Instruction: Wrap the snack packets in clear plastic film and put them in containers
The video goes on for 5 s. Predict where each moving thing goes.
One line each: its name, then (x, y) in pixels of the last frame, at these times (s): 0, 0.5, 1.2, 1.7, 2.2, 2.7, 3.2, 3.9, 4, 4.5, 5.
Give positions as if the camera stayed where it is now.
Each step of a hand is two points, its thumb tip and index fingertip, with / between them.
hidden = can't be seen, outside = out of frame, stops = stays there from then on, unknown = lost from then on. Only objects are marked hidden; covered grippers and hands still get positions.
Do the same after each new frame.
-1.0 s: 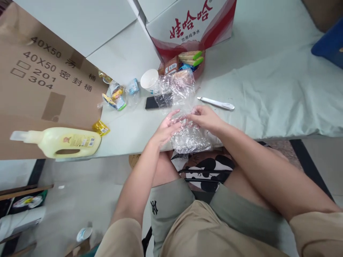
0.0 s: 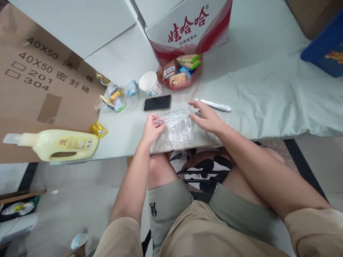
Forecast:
clear plastic film sheet: (177, 128) (180, 126) (173, 128) (178, 108) (169, 107) (138, 71) hidden hidden hidden hidden hidden
left hand: (168, 126)/(158, 120) (169, 124)/(165, 121) (158, 128)/(154, 128) (174, 120)/(168, 114) (167, 105)/(165, 106) (139, 78)/(138, 72) (162, 87)/(161, 85) (135, 110)/(127, 93) (134, 109)/(130, 93) (128, 87)/(125, 85) (132, 92)/(128, 89)
right hand: (189, 117)/(184, 106) (185, 116)/(187, 104) (184, 121)/(187, 116) (189, 113)/(191, 113) (190, 111)/(189, 108) (180, 114)/(177, 115) (179, 111)/(174, 112) (176, 123)/(173, 123) (176, 123)/(173, 124) stops

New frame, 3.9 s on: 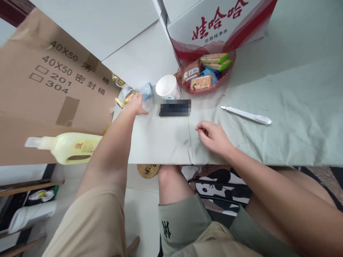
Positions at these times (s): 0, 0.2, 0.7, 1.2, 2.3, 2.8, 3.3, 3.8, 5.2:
clear plastic film sheet: (146, 94) (146, 94) (144, 90) (146, 93) (213, 124) (208, 125) (201, 123) (193, 123) (204, 138)
light blue snack packet: (146, 91) (146, 91) (146, 90) (146, 94) (207, 123) (202, 123) (196, 120) (188, 119) (200, 131)
white utility knife: (247, 115) (247, 115) (247, 115) (247, 115) (247, 115) (247, 115) (227, 112) (222, 128) (248, 116)
left hand: (150, 113)/(143, 95) (150, 112)/(146, 95) (144, 89)/(141, 86) (148, 94)/(145, 90) (196, 124)/(187, 120) (205, 131)/(187, 118) (203, 132)/(184, 119) (194, 127)/(181, 124) (175, 132)/(174, 130)
right hand: (200, 133)/(196, 133) (199, 133)/(194, 134) (197, 134)/(193, 135) (196, 134)/(192, 135) (210, 125)/(211, 115) (223, 120)/(219, 114) (230, 119)/(224, 124) (227, 129)/(222, 131) (223, 133)/(216, 130)

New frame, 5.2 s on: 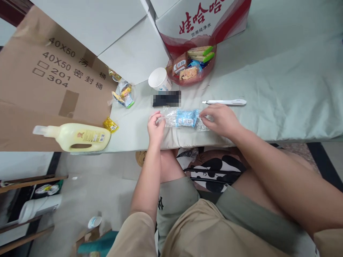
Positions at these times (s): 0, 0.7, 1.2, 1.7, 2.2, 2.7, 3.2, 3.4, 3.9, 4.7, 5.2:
clear plastic film sheet: (183, 119) (186, 131) (184, 126) (192, 132) (184, 131) (188, 134) (184, 138) (190, 138) (185, 140) (184, 129) (183, 124)
light blue snack packet: (186, 119) (186, 121) (200, 108) (190, 58) stops
left hand: (164, 120)/(163, 118) (175, 123)/(173, 125) (170, 127)/(164, 123) (170, 128)/(166, 125) (160, 126)/(154, 124) (168, 138)/(165, 131) (162, 138)/(157, 130) (172, 143)/(173, 136) (155, 127)/(153, 130) (157, 110)/(175, 117) (174, 126)/(174, 123)
right hand: (203, 117)/(198, 115) (194, 128)/(188, 117) (196, 119)/(194, 103) (198, 48)/(203, 48) (202, 133)/(201, 126) (210, 126)/(204, 120) (206, 131)/(199, 122) (207, 136)/(202, 128) (209, 120)/(209, 118) (186, 125)/(198, 123) (191, 124)/(192, 118)

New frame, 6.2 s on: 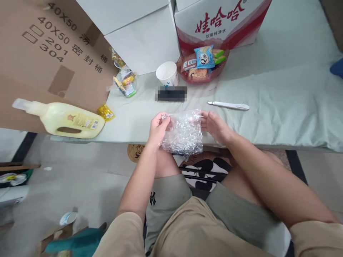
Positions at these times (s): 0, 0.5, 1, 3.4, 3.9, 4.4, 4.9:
clear plastic film sheet: (182, 132) (185, 127) (187, 123) hidden hidden hidden hidden
white utility knife: (228, 105) (228, 105) (228, 105) (228, 105) (228, 105) (225, 104) (199, 113)
clear plastic film sheet: (130, 89) (130, 89) (130, 89) (130, 87) (135, 101) (192, 118) (190, 111)
blue and green-yellow snack packet bundle: (131, 90) (131, 90) (131, 90) (131, 88) (137, 102) (191, 119) (189, 112)
left hand: (172, 117)/(169, 118) (179, 125)/(177, 123) (173, 125)/(169, 119) (138, 97)/(135, 91) (134, 108)/(124, 110) (190, 120)/(182, 113) (190, 121)/(179, 108)
right hand: (199, 115)/(192, 116) (195, 122)/(194, 120) (197, 121)/(202, 108) (189, 121)/(187, 126) (192, 123)/(190, 127) (228, 109)/(223, 99) (202, 113)/(196, 115)

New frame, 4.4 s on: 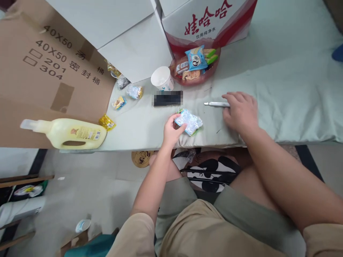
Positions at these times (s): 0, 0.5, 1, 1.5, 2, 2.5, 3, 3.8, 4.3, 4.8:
white utility knife: (222, 104) (196, 116) (238, 108) (240, 110) stops
clear plastic film sheet: (189, 122) (187, 115) (190, 118) (185, 122) (187, 124) (190, 134) (188, 135) (183, 118) (178, 128) (177, 131)
blue and green-yellow snack packet bundle: (189, 122) (187, 115) (190, 117) (190, 122) (191, 124) (191, 125) (190, 125) (191, 125) (209, 110) (189, 73)
left hand: (188, 124)/(180, 117) (189, 124)/(176, 112) (185, 120)/(181, 119) (164, 127)/(160, 125) (173, 125)/(174, 119) (173, 150)/(175, 151) (175, 123)/(175, 127) (168, 110)/(167, 117) (164, 111)/(165, 116) (169, 110)/(169, 117)
right hand: (225, 109)/(220, 99) (199, 116)/(194, 118) (224, 115)/(220, 107) (204, 119)/(203, 119) (205, 120)/(204, 122) (205, 134)/(206, 139) (200, 122)/(195, 115) (192, 134)/(187, 119) (210, 111)/(212, 107) (185, 63)/(186, 45)

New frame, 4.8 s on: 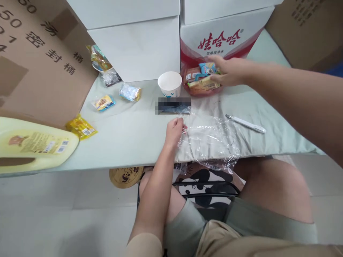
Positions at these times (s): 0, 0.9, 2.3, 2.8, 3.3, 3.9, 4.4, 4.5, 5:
clear plastic film sheet: (206, 141) (200, 135) (222, 154) (214, 146) (213, 135) (211, 138) (204, 134) (203, 133) (207, 139)
left hand: (181, 118)/(183, 125) (186, 139)/(187, 130) (188, 127)/(184, 123) (187, 118)/(181, 110) (176, 111)/(184, 115) (203, 131)/(200, 127) (204, 133)/(200, 128) (202, 130)/(198, 124) (198, 130)/(194, 132)
right hand: (207, 72)/(208, 56) (215, 139)/(209, 128) (234, 125)/(229, 125) (210, 133)/(213, 136) (217, 124)/(219, 127) (214, 123)/(217, 126) (214, 123)/(208, 123) (218, 122)/(211, 121) (222, 123)/(216, 119)

